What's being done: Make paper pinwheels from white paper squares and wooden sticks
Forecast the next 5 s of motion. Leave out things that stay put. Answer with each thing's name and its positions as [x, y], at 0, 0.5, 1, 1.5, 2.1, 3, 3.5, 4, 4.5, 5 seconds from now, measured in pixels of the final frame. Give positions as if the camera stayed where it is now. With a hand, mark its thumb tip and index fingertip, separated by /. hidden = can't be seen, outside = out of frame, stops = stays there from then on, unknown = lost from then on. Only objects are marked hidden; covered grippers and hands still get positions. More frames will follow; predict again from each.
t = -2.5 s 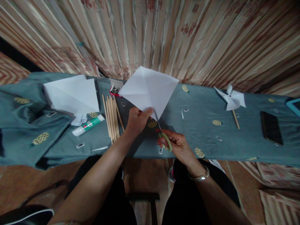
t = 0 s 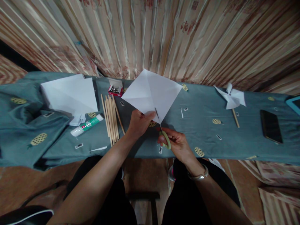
creased white paper square: [152, 95] [153, 97] [153, 98] [155, 100] [156, 101] [156, 101] [156, 101] [146, 93] [171, 118] [172, 120]
green-handled scissors: [162, 130] [162, 130] [162, 130] [164, 129] [164, 128] [164, 128] [164, 128] [171, 134] [207, 117] [204, 118]
left hand: [155, 113]/[152, 119] [156, 115]/[153, 120] [157, 116]/[155, 120] [159, 117]/[157, 121] [159, 119]/[156, 123] [160, 119]/[158, 122] [161, 119]/[159, 123] [152, 113]/[149, 113] [156, 124]/[157, 123] unknown
right hand: [159, 137]/[155, 130] [159, 136]/[156, 130] [160, 136]/[156, 131] [160, 135]/[160, 129] [159, 136]/[162, 131] [159, 135]/[162, 135] [159, 135]/[162, 135] [171, 140]/[167, 140] [208, 120]/[197, 118] [191, 123]/[194, 123]

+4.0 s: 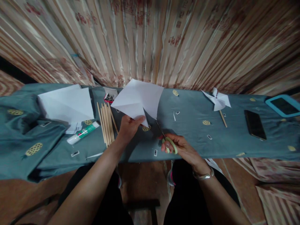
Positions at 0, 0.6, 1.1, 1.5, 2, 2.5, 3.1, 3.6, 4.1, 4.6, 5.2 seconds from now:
creased white paper square: [139, 100] [163, 122] [165, 124] [167, 117] [156, 120] [156, 125] [155, 114] [142, 106] [139, 105] [155, 116] [144, 111]
green-handled scissors: [164, 136] [194, 119] [192, 120] [189, 119] [186, 119] [178, 123] [175, 119] [164, 125] [165, 128] [177, 123] [184, 120]
left hand: [146, 117]/[143, 118] [150, 128]/[151, 127] unknown
right hand: [163, 142]/[161, 143] [195, 122]/[186, 121] [181, 125]/[184, 126] [179, 118]/[183, 120] [174, 122]/[178, 123] [170, 135]/[172, 127] [163, 124]/[168, 120] [155, 132]/[156, 128] [157, 135]/[156, 130] [166, 132]/[169, 125] [176, 126]/[173, 121]

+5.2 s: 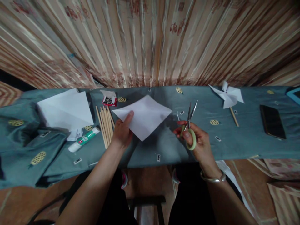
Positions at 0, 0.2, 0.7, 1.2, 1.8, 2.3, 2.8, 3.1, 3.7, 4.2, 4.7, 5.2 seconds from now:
creased white paper square: [144, 116] [137, 102] [141, 101] [141, 101] [142, 102] [141, 102] [141, 103] [141, 103] [140, 103] [140, 104] [144, 107] [145, 107]
green-handled scissors: [189, 125] [164, 146] [152, 146] [152, 145] [152, 143] [151, 144] [151, 144] [151, 144] [151, 143] stops
left hand: [135, 111]/[134, 110] [127, 106]/[128, 103] [129, 107]/[131, 104] [130, 108]/[131, 103] [131, 108]/[133, 105] [131, 108]/[132, 105] [130, 108]/[132, 106] [130, 108]/[131, 106] [129, 108]/[131, 106] [128, 109]/[131, 105] [132, 110]/[135, 108] [132, 111]/[134, 107]
right hand: [180, 133]/[177, 125] [161, 154]/[154, 145] [150, 157]/[143, 151] [149, 154]/[144, 149] [149, 152]/[144, 147] [148, 153]/[143, 148] [148, 153]/[143, 148] [146, 154]/[143, 148] [144, 152]/[143, 148] [145, 152]/[143, 147] stops

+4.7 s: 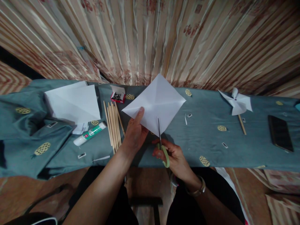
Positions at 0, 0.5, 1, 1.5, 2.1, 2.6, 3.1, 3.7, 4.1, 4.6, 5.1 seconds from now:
creased white paper square: [155, 105] [155, 106] [157, 109] [159, 108] [160, 110] [160, 111] [161, 112] [155, 112] [146, 109] [172, 132] [174, 119]
green-handled scissors: [161, 142] [161, 142] [161, 141] [162, 140] [163, 140] [163, 139] [164, 138] [161, 143] [183, 143] [203, 131] [202, 125]
left hand: [143, 108]/[145, 105] [142, 108]/[144, 105] [145, 110]/[148, 107] [146, 111]/[149, 109] [148, 112]/[151, 111] [148, 113]/[151, 110] [149, 114]/[152, 113] [143, 109]/[146, 108] [136, 106]/[137, 104] [165, 123]/[165, 126] [178, 135]/[173, 131]
right hand: [155, 150]/[152, 146] [154, 150]/[152, 146] [156, 149]/[153, 145] [154, 148]/[156, 141] [156, 147]/[158, 135] [156, 146]/[159, 135] [157, 144]/[159, 137] [156, 151]/[155, 135] [175, 150]/[173, 141] [186, 138]/[191, 131] [185, 129]/[189, 126]

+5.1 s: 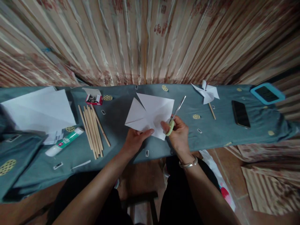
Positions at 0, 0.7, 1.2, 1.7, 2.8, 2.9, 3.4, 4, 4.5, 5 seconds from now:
creased white paper square: [150, 115] [129, 103] [133, 106] [133, 106] [135, 108] [135, 109] [138, 111] [141, 112] [140, 112] [142, 114]
green-handled scissors: [174, 117] [150, 144] [150, 142] [150, 141] [150, 141] [150, 141] [151, 140] stops
left hand: [154, 129]/[150, 126] [132, 115]/[123, 105] [138, 119]/[133, 115] [137, 118]/[132, 117] [139, 120]/[136, 117] [139, 120]/[136, 117] [142, 122]/[138, 118] [142, 124]/[138, 118] [143, 124]/[138, 117] [145, 126]/[140, 120]
right hand: [160, 123]/[164, 120] [144, 154]/[144, 151] [145, 150]/[144, 149] [144, 152]/[145, 148] [144, 152]/[145, 146] [144, 152]/[145, 146] [145, 151]/[145, 145] [146, 149]/[148, 148] [145, 149]/[151, 150] [146, 150]/[148, 149]

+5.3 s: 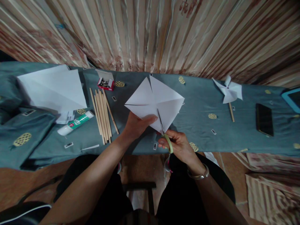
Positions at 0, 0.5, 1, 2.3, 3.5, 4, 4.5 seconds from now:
creased white paper square: [155, 103] [156, 105] [157, 105] [145, 96] [164, 109] [169, 98] [142, 95]
green-handled scissors: [164, 133] [164, 132] [164, 132] [165, 135] [195, 110] [199, 108] [172, 119]
left hand: [158, 118]/[153, 110] [159, 119]/[154, 111] [159, 119]/[154, 112] [149, 109]/[144, 101] [149, 109]/[154, 114] [150, 107]/[153, 109] [146, 105]/[141, 99]
right hand: [156, 142]/[156, 140] [156, 142]/[159, 142] [157, 139]/[159, 142] [160, 144]/[159, 142] [181, 115]/[183, 112] [185, 109]/[188, 109] [169, 123]/[162, 124]

